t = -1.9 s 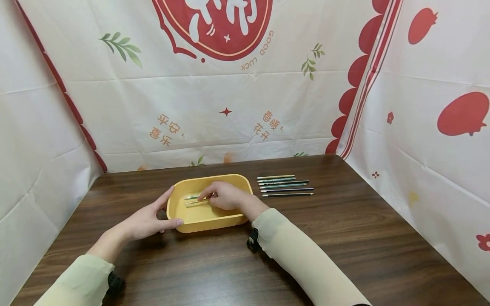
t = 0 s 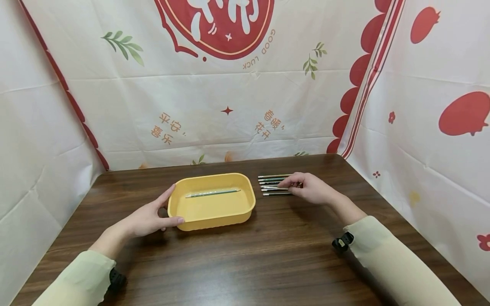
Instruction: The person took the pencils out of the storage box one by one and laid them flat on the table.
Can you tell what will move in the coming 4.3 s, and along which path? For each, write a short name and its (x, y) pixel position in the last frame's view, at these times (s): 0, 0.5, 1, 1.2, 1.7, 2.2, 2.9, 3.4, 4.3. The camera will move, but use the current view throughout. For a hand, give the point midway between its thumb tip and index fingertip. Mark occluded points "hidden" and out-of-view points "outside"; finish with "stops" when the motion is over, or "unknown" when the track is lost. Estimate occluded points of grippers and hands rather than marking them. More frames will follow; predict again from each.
yellow pencil: (286, 189) (289, 197) stops
right hand: (291, 189) (292, 198) (291, 199) (289, 199) (290, 198) (289, 198) (281, 189) (252, 187) (218, 190)

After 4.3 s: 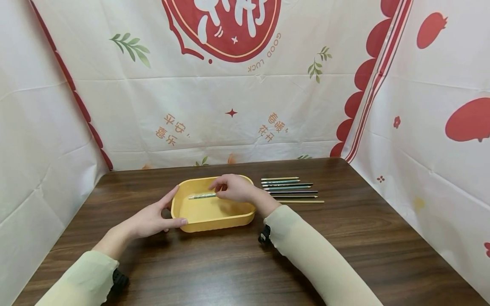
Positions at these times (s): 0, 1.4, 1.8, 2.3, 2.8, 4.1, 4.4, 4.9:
teal pencil: (214, 196) (215, 202) (215, 204) (215, 199) (227, 177) (301, 207) (298, 208) (294, 207)
right hand: (222, 192) (220, 202) (220, 204) (218, 200) (231, 178) (303, 208) (299, 209) (294, 207)

